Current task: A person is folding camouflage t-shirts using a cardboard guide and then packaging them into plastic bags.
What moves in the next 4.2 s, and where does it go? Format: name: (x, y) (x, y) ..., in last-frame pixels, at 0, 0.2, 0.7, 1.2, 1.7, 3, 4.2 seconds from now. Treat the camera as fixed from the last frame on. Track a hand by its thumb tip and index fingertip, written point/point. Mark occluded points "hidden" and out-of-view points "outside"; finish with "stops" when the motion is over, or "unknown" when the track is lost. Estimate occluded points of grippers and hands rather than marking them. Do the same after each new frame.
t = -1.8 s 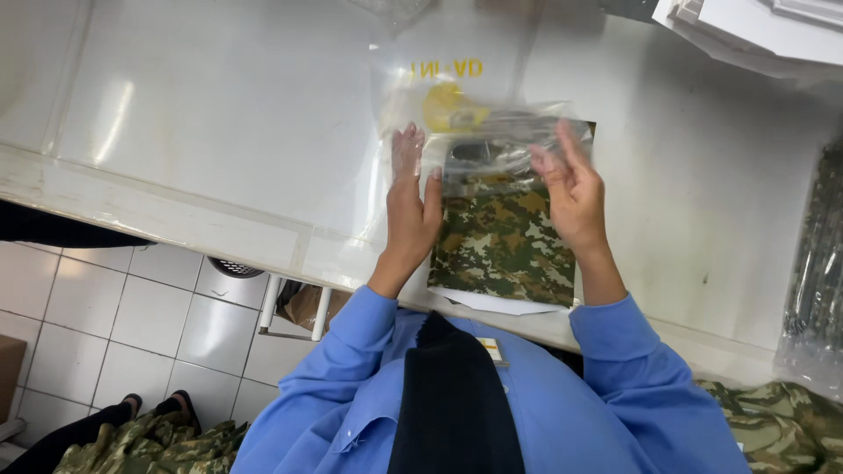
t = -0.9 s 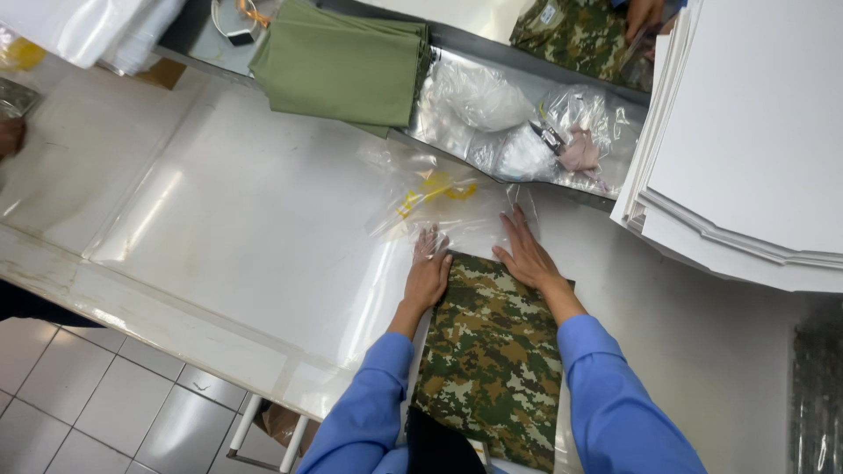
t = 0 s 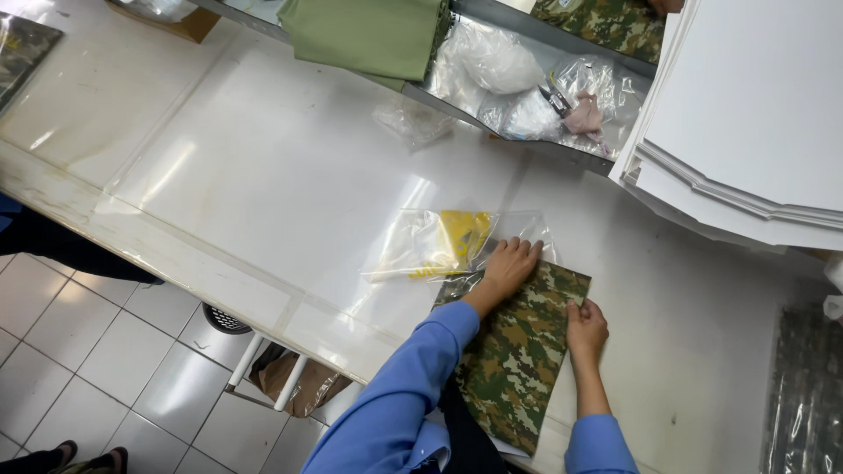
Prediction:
clear plastic bag with yellow emblem: (454, 244) (453, 243) (464, 237) (477, 244) (470, 252) (428, 266) (475, 258)
folded camouflage t-shirt with cardboard insert: (511, 349) (506, 343) (483, 345) (479, 346) (469, 340) (441, 282) (479, 252)
left hand: (535, 265)/(546, 246) (545, 254)/(546, 252) (551, 276)/(549, 279) (493, 297)/(492, 292) (408, 297)/(405, 293) (513, 352)/(510, 333) (437, 374)/(436, 358)
right hand: (569, 304)/(584, 302) (565, 293)/(565, 286) (537, 301)/(536, 296) (539, 324)/(556, 324) (532, 334)/(534, 334) (493, 369)/(496, 374) (500, 348)/(504, 346)

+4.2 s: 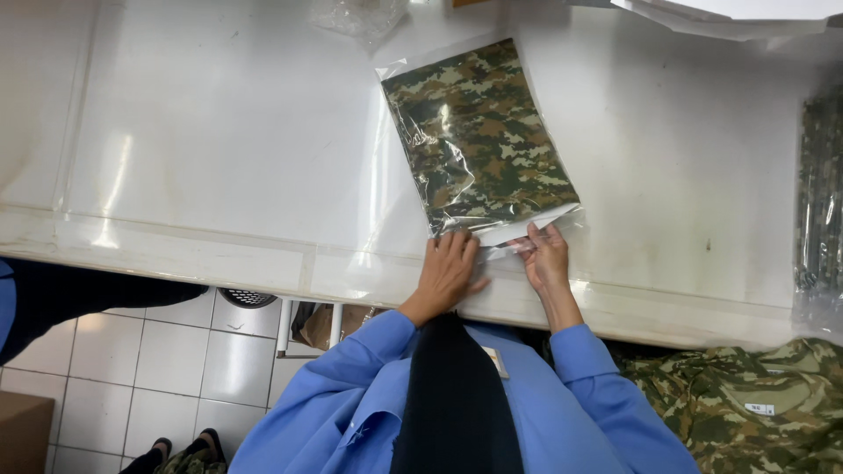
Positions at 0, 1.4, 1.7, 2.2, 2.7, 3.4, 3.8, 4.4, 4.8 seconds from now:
clear plastic bag with yellow emblem: (481, 145) (460, 166) (488, 146) (487, 146) (489, 167) (523, 182) (519, 180) (517, 182) (524, 185)
folded camouflage t-shirt with cardboard insert: (479, 140) (452, 155) (474, 139) (485, 138) (488, 160) (518, 172) (515, 171) (513, 173) (520, 176)
left hand: (478, 275)/(473, 260) (508, 310)/(525, 273) (471, 181)/(463, 159) (389, 174)/(397, 182) (450, 240)/(440, 233) (546, 272)/(542, 259) (546, 272)/(544, 263) (547, 273)/(543, 268) (554, 268)/(548, 265)
right hand: (531, 230)/(534, 227) (560, 189)/(560, 198) (552, 162)/(557, 167) (482, 275)/(486, 256) (589, 263)/(590, 260) (572, 282)/(579, 273) (569, 285)/(569, 278) (584, 292)/(584, 284) (558, 267)/(565, 266)

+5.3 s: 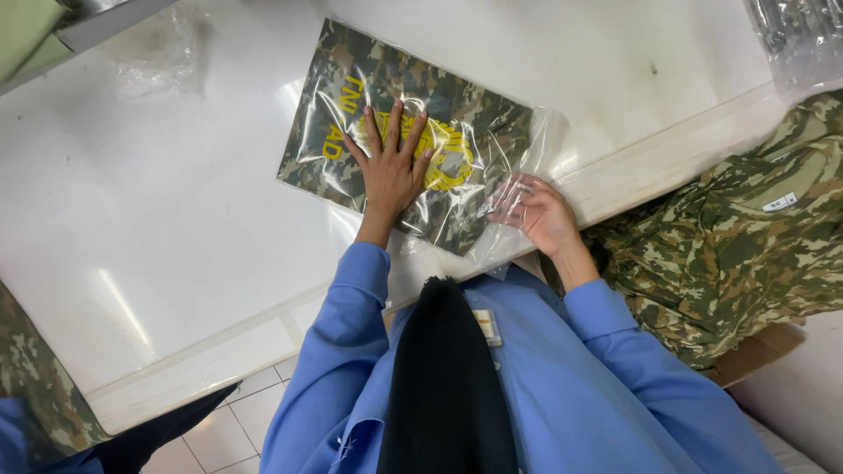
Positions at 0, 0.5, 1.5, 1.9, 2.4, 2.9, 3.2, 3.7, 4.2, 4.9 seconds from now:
clear plastic bag with yellow emblem: (415, 142) (414, 139) (420, 138) (427, 136) (430, 150) (685, 102) outside outside outside outside
folded camouflage t-shirt with cardboard insert: (406, 137) (405, 134) (413, 132) (419, 130) (424, 144) (686, 93) outside outside outside outside
camouflage t-shirt: (757, 248) (757, 248) (757, 248) (757, 248) (757, 248) (757, 248) (757, 248) (757, 248) (731, 254) (773, 340)
left hand: (432, 153)/(428, 119) (434, 152)/(428, 117) (470, 183)/(466, 127) (473, 181)/(471, 127) (497, 251)/(490, 214) (571, 145)/(545, 138) outside outside (666, 197)/(664, 194) (770, 260)/(776, 246)
right hand: (528, 204)/(517, 183) (492, 184)/(499, 187) (508, 193)/(516, 198) (505, 203)/(514, 204) (529, 170)/(552, 174) (819, 155)/(812, 150) outside outside outside unknown

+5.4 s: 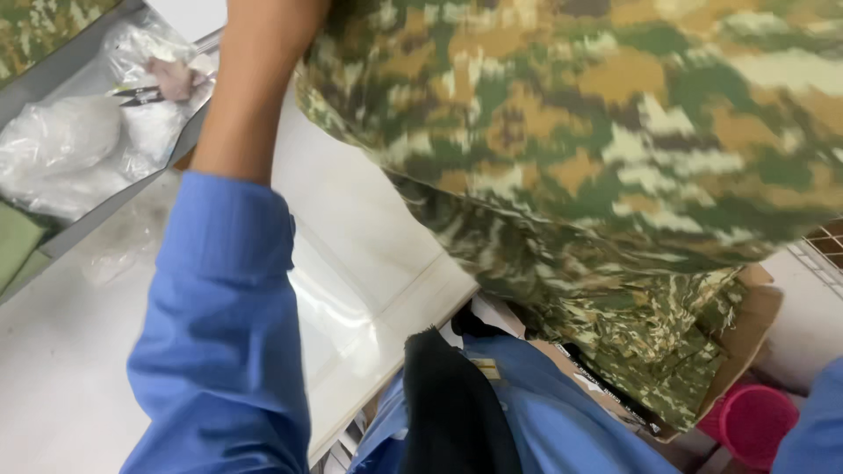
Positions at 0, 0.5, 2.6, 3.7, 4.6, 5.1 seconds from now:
camouflage t-shirt: (693, 230) (491, 168) (212, 269) (320, 270) (307, 234) (331, 214)

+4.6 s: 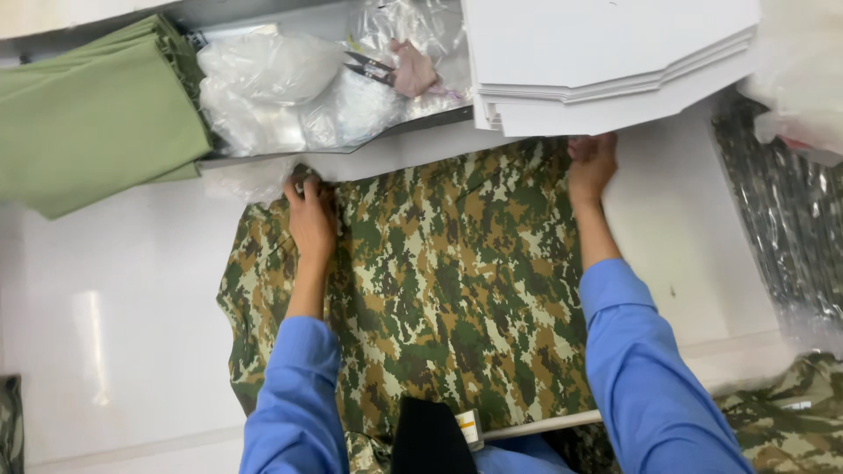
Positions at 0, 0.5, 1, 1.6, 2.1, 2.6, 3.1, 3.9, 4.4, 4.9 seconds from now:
camouflage t-shirt: (421, 290) (446, 282) (451, 294) (423, 305) (416, 328) (424, 343) (416, 331) (395, 326) stops
white cardboard sheet: hidden hidden hidden hidden hidden outside outside (465, 184) (389, 329) (318, 327)
left hand: (325, 205)/(321, 191) (376, 227)/(359, 200) (378, 238)/(357, 206) (431, 377)/(419, 336) outside/(508, 468) (488, 456)/(489, 416) (466, 436)/(467, 410) (482, 405)/(437, 326) (298, 420)/(293, 397) (206, 419)/(229, 407)
right hand: (579, 149)/(583, 143) (575, 201)/(605, 176) (647, 272)/(679, 253) (570, 357)/(603, 337) (479, 235)/(500, 202) (543, 132)/(551, 49) (606, 94)/(582, 52) (395, 351)/(403, 342) (462, 310)/(470, 282) (394, 306)/(400, 293)

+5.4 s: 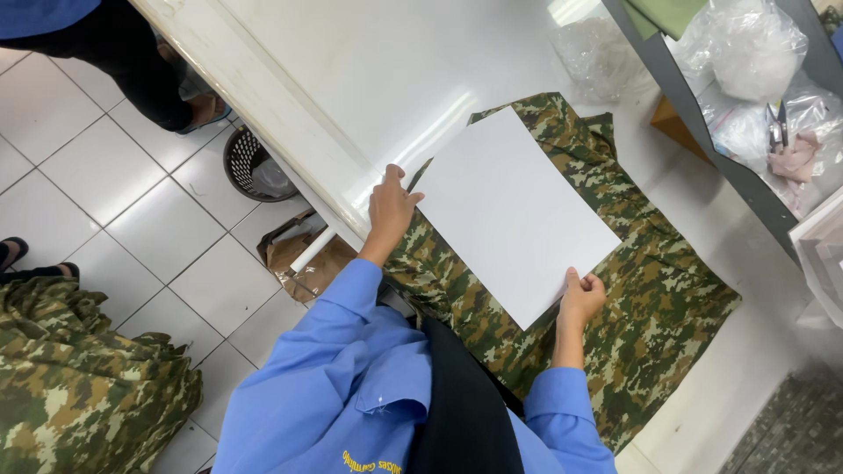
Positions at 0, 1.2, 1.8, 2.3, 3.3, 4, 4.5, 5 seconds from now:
camouflage t-shirt: (553, 270) (597, 274) (575, 266) (571, 253) (573, 256) (561, 271) (559, 271) (577, 296)
white cardboard sheet: (514, 215) (515, 191) (529, 190) stops
left hand: (423, 206)/(403, 188) (441, 213)/(412, 218) (407, 177)/(399, 174) (403, 176)/(394, 170) (417, 182)/(395, 183) (490, 188)/(482, 182) (547, 140)/(556, 129) (479, 259)/(470, 249)
right hand: (573, 272)/(585, 276) (535, 266)/(537, 266) (610, 426)/(620, 422) (645, 391)/(653, 390) (621, 355)/(645, 350) (702, 309)/(718, 311) (701, 296)/(699, 296) unknown

